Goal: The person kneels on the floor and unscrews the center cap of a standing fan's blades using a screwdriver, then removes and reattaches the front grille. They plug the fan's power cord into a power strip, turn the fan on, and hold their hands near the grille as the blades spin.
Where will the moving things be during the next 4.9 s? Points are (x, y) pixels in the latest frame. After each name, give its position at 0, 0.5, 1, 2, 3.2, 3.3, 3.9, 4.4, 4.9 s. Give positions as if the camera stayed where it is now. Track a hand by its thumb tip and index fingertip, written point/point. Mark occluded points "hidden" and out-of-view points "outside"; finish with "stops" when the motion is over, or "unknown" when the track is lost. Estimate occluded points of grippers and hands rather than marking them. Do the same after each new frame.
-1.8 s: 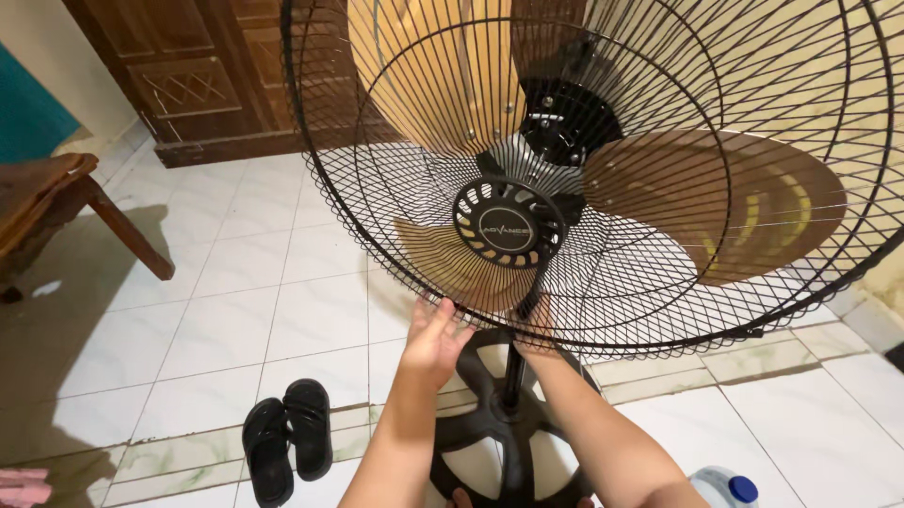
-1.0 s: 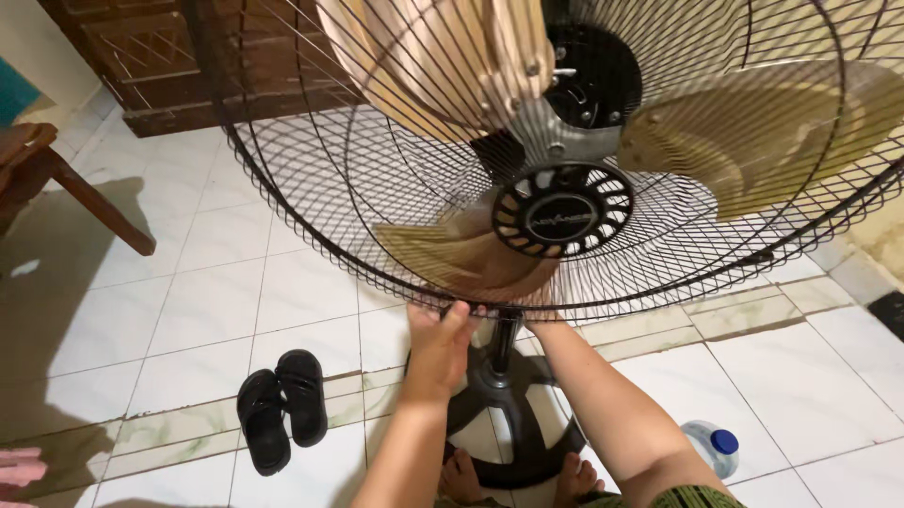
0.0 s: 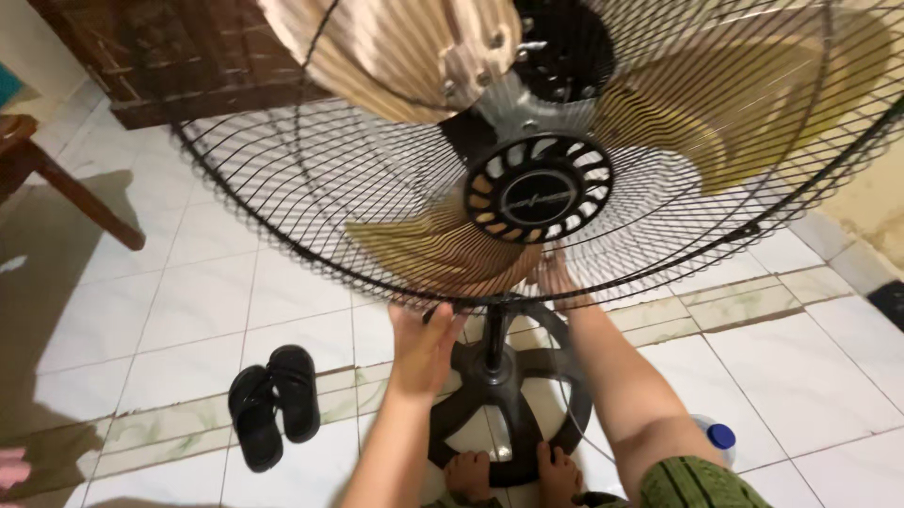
grey power cord: (559, 374) (586, 363) (661, 457) outside outside outside outside outside outside
left hand: (450, 309)/(430, 284) (585, 409)/(559, 364) (628, 371)/(634, 369) (713, 362)/(738, 386) (619, 337)/(648, 362) (629, 357)/(658, 378) (606, 373)/(619, 391) (595, 373)/(603, 383) (520, 359)/(525, 364)
right hand: (520, 255)/(520, 237) (582, 366)/(576, 356) (637, 428)/(631, 378) (650, 487)/(642, 457) outside outside outside outside (648, 367)/(652, 332)

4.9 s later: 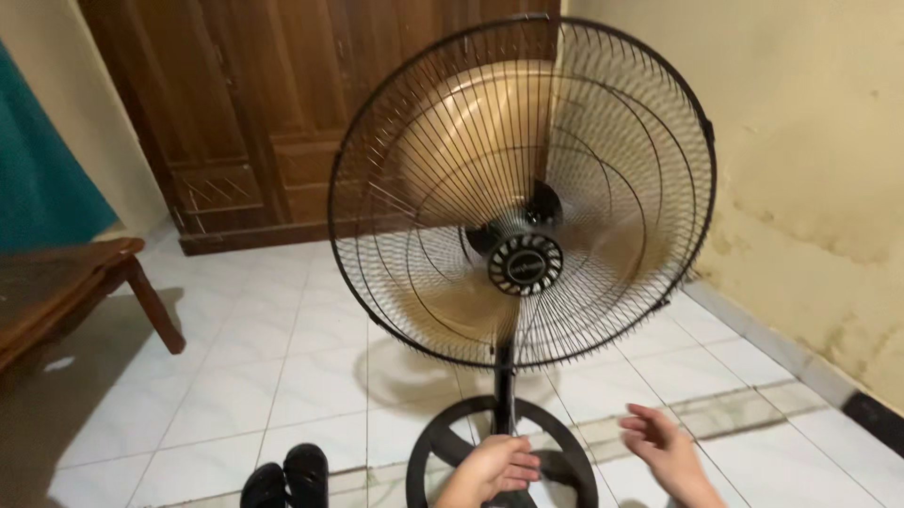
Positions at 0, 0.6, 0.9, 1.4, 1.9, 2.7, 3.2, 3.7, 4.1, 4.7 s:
left hand: (525, 437)/(530, 446) (403, 359)/(413, 351) (400, 356)/(412, 349) (387, 347)/(392, 337) (385, 341)/(385, 332) (414, 404)/(416, 393) (463, 427)/(450, 414) (330, 326)/(337, 313) (291, 243)/(306, 227) (300, 254)/(325, 239)
right hand: (634, 439)/(635, 410) (613, 360)/(594, 354) (619, 352)/(605, 346) (633, 339)/(628, 330) (632, 332)/(636, 323) (596, 405)/(617, 396) (550, 442)/(567, 418) (642, 315)/(666, 299) (712, 239)/(715, 232) (723, 250)/(686, 248)

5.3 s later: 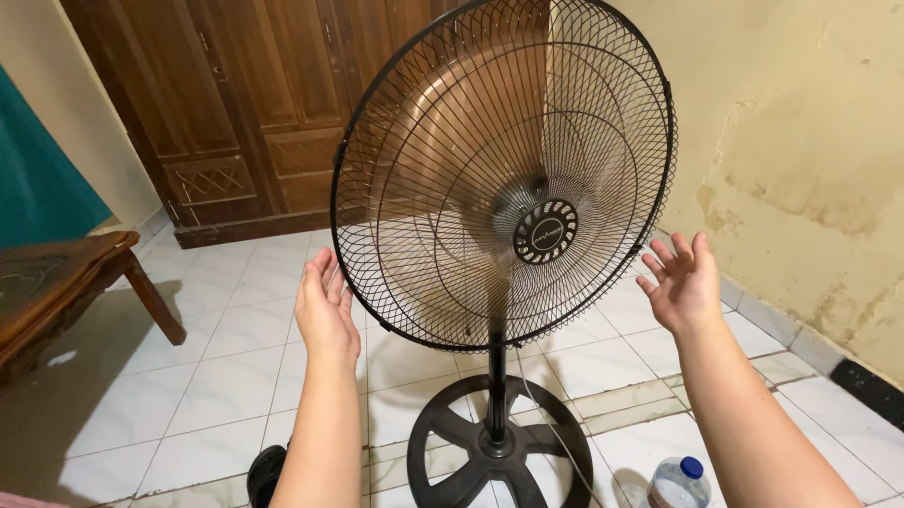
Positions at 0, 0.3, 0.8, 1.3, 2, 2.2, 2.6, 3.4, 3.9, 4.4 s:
left hand: (306, 267)/(326, 250) (307, 267)/(326, 252) (308, 269)/(326, 254) (319, 270)/(329, 260) (312, 279)/(329, 266) (308, 283)/(331, 267) (312, 286)/(334, 272) (315, 296)/(335, 284) (318, 301)/(337, 289) (322, 300)/(342, 289)
right hand: (705, 236)/(672, 233) (700, 236)/(670, 235) (700, 238)/(671, 234) (700, 241)/(672, 238) (704, 244)/(675, 242) (706, 245)/(678, 243) (708, 247)/(679, 245) (717, 257)/(688, 255) stops

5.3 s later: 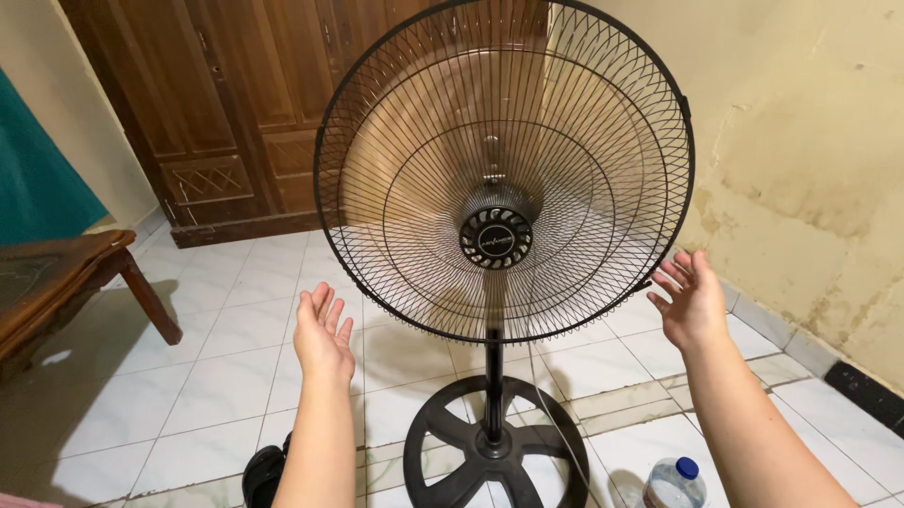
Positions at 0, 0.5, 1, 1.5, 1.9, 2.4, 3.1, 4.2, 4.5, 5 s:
right hand: (701, 254)/(678, 257) (694, 255)/(669, 254) (693, 256)/(672, 261) (691, 256)/(670, 261) (690, 257)/(670, 260) (695, 261)/(671, 263) (690, 268)/(670, 269) (672, 305)/(656, 302) (627, 373)/(621, 372) (601, 388)/(602, 382)

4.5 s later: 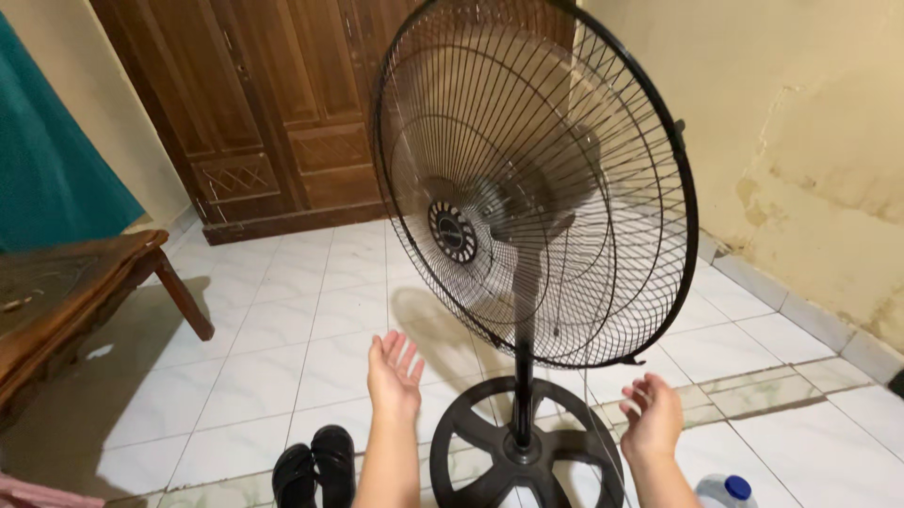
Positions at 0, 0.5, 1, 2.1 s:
left hand: (373, 339)/(394, 331) (417, 377)/(435, 369) (413, 356)/(428, 345) (337, 271)/(364, 257)
right hand: (655, 378)/(649, 376) (626, 393)/(628, 386) (635, 363)/(630, 347) (642, 302)/(652, 260)

